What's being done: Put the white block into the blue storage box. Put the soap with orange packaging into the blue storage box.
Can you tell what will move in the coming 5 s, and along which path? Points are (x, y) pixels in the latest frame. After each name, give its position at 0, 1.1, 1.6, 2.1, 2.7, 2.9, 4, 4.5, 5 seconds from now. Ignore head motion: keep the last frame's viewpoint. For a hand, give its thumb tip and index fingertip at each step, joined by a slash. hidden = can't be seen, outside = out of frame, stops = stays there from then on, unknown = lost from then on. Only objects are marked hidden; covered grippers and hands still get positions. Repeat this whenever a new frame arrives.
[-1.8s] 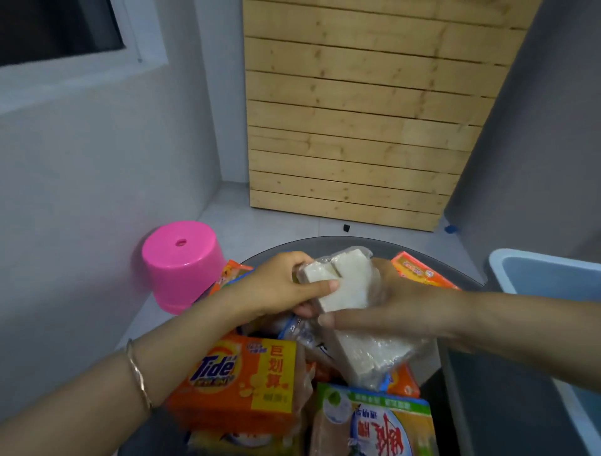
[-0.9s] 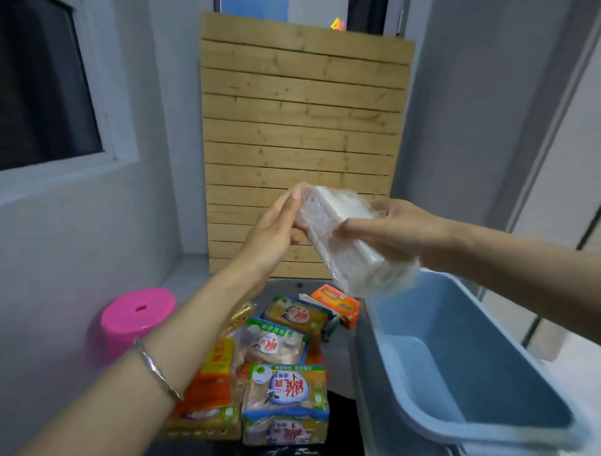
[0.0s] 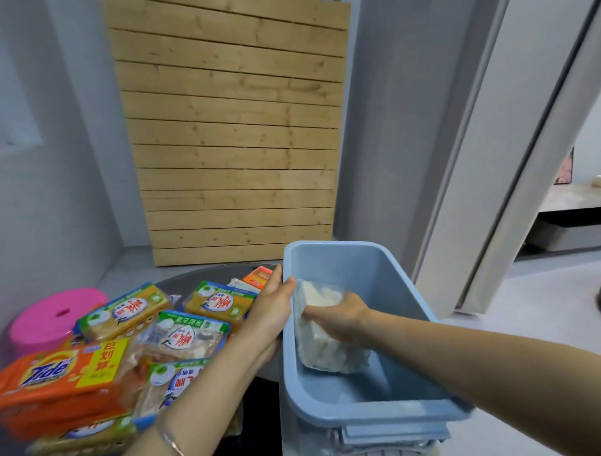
white block in clear wrap: (329, 329) (320, 350) stops
orange Tide soap pack: (70, 384) (70, 384) (70, 384) (75, 390) (158, 317) (259, 310) (323, 361) (354, 341) (343, 388)
left hand: (294, 277)/(300, 261) (290, 280)/(291, 264) (121, 338)/(127, 319) (53, 435)/(71, 365) (112, 347)/(138, 260) (238, 321)/(250, 241) (298, 300)/(293, 274) (291, 304)/(300, 277) (290, 302)/(291, 270)
right hand: (298, 312)/(323, 303) (307, 328)/(329, 266) (144, 376)/(160, 327) (72, 402)/(111, 329) (128, 262)/(137, 304) (238, 281)/(226, 311) (309, 355)/(312, 381) (334, 307)/(357, 346) (315, 378)/(318, 398)

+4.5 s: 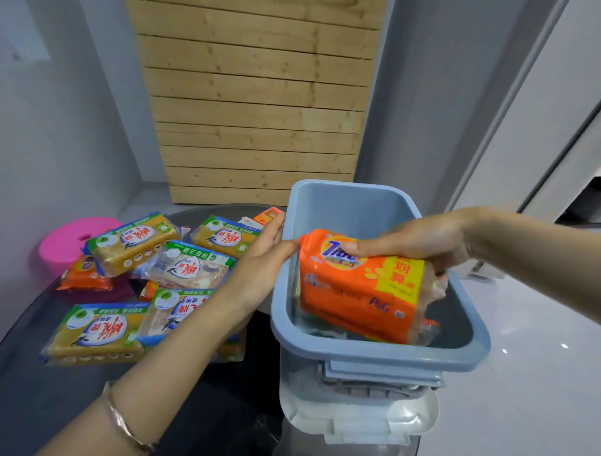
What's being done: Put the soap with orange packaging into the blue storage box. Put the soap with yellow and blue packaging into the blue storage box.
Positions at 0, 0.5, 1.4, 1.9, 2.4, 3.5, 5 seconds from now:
orange Tide soap pack: (364, 287) (348, 331) (430, 220) (384, 248) (338, 277) (288, 318) (288, 318)
blue storage box: (371, 282) (371, 282) (367, 282) (343, 299) (372, 307) stops
yellow and blue soap double pack: (183, 320) (183, 320) (183, 320) (183, 320) (183, 320) (183, 320) (153, 173)
yellow and blue soap bar: (99, 333) (99, 333) (99, 333) (99, 333) (99, 333) (99, 333) (28, 254)
left hand: (299, 243)/(312, 214) (298, 240)/(302, 207) (300, 251)/(310, 240) (325, 236)/(341, 233) (283, 181)/(283, 169) (145, 265)/(147, 250) (30, 207)/(99, 235)
right hand: (347, 249)/(367, 292) (318, 319)/(320, 338) (435, 171)/(405, 200) unknown

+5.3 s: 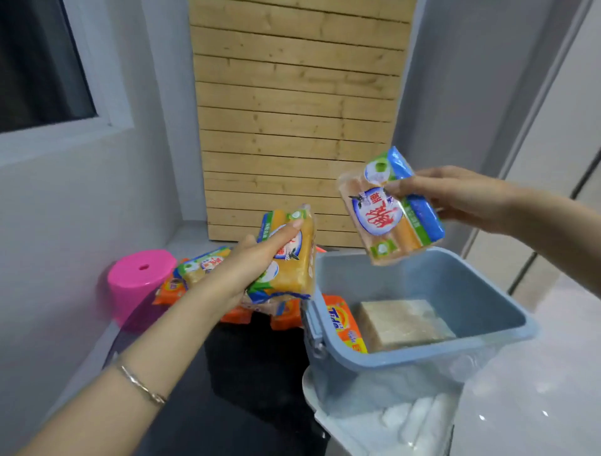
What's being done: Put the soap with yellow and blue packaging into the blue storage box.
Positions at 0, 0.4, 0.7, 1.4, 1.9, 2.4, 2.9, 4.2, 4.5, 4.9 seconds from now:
yellow and blue soap double pack: (389, 207) (431, 280) (416, 296) (409, 295) stops
yellow and blue soap bar: (285, 256) (339, 256) (357, 256) (384, 266) (357, 322) stops
pale soap bar in blue and green wrap: (262, 291) (262, 291) (262, 291) (262, 291) (262, 291) (262, 291) (261, 292) (420, 273) (424, 301) (423, 315)
left hand: (308, 218)/(293, 242) (355, 223)/(347, 234) (374, 224)/(367, 240) (354, 222)/(336, 205) (328, 263)/(329, 257) (267, 251)/(272, 255) (253, 311)/(255, 269) (417, 266)/(412, 234) (435, 305)/(428, 275) (424, 318)/(414, 280)
right hand: (383, 193)/(379, 204) (420, 274)/(417, 263) (421, 302)/(394, 269) (375, 249)/(365, 263) (347, 314)/(350, 324) (339, 248)/(332, 251) (272, 247)/(273, 246) (439, 269)/(420, 256) (445, 304)/(432, 280) (449, 320)/(450, 292)

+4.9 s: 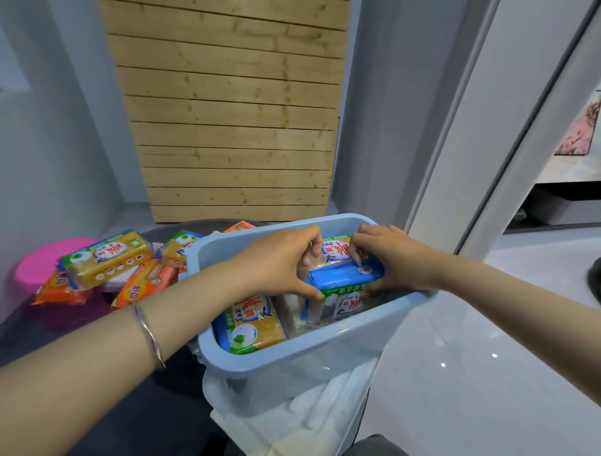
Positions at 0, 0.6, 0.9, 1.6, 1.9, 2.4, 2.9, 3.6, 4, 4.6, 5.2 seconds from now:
yellow and blue soap bar: (182, 248) (182, 248) (182, 248) (182, 248) (195, 250) (195, 261) (185, 276) (174, 186) (352, 274) (335, 328) (335, 328)
left hand: (327, 296)/(319, 254) (294, 256)/(287, 224) (194, 235)/(189, 211) (167, 277)/(145, 251) (206, 245)/(183, 241) (198, 260)/(173, 232) (189, 272)/(156, 272) (175, 169)/(182, 190) (364, 262)/(343, 257) (336, 267)/(348, 258) (141, 229)/(142, 222)
right hand: (359, 295)/(360, 265) (319, 277)/(330, 249) (243, 245)/(251, 229) (165, 235)/(169, 221) (168, 225)/(171, 215) (181, 221)/(184, 208) (174, 228)/(183, 222) (276, 192)/(272, 190) (377, 183)/(363, 199) (343, 203)/(323, 223) (239, 197)/(228, 219)

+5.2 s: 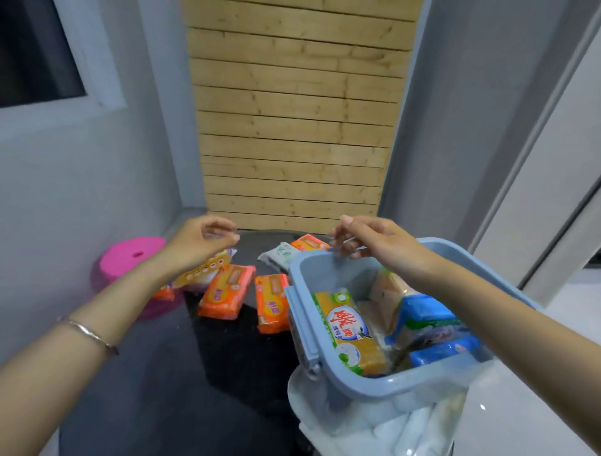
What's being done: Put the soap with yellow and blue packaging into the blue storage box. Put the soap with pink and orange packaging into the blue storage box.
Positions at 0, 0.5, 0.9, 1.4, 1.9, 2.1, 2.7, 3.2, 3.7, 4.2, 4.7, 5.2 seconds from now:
yellow and blue soap bar: (205, 270) (204, 252) (314, 215) (460, 316) (462, 334) stops
pink and orange soap bar: (226, 291) (226, 291) (226, 291) (226, 291) (226, 291) (226, 291) (226, 291) (236, 281) (238, 287) (382, 234) (391, 298) (377, 339)
left hand: (238, 239)/(240, 231) (209, 268)/(190, 255) (309, 251)/(298, 193) (453, 318)/(450, 282) (392, 275)/(399, 259) (339, 262)/(336, 237) (225, 261)/(204, 250) (259, 292)/(233, 264) (260, 273)/(239, 282) (351, 204)/(366, 208) (347, 251)/(356, 264) (349, 247)/(360, 247)
right hand: (340, 216)/(326, 236) (273, 224)/(271, 242) (324, 190)/(320, 202) (493, 320)/(464, 295) (447, 278)/(430, 259) (398, 246)/(388, 234) (300, 239)/(296, 243) (297, 232)/(293, 239) (316, 231)/(309, 235) (365, 217)/(356, 216) (371, 278)/(369, 243) (365, 262)/(355, 241)

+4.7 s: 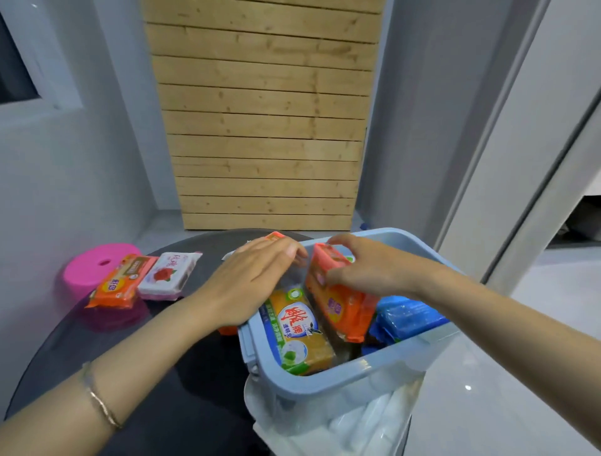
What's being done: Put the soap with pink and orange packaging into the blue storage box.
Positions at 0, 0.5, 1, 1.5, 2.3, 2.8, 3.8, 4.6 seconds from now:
pink and orange soap bar: (340, 291) (330, 333) (330, 333) (330, 333) (330, 333) (330, 333) hidden hidden
pink and orange soap bar: (228, 330) (228, 330) (228, 330) (232, 286) (348, 274) (357, 314) stops
orange wrapped soap bar: (122, 280) (122, 280) (122, 280) (122, 280) (122, 280) (122, 280) (148, 285) (233, 251)
left hand: (290, 247)/(307, 259) (290, 242)/(308, 241) (232, 273)/(224, 257) (246, 313)/(238, 261) (295, 225)/(281, 192) (261, 236)/(257, 207) (177, 274)/(135, 279) (240, 230)/(236, 241)
right hand: (319, 272)/(322, 237) (315, 256)/(308, 236) (268, 237)/(267, 240) (266, 238)/(265, 245) (325, 250)/(332, 229) (314, 241)/(303, 239) (226, 230)/(218, 232) (267, 240)/(286, 241)

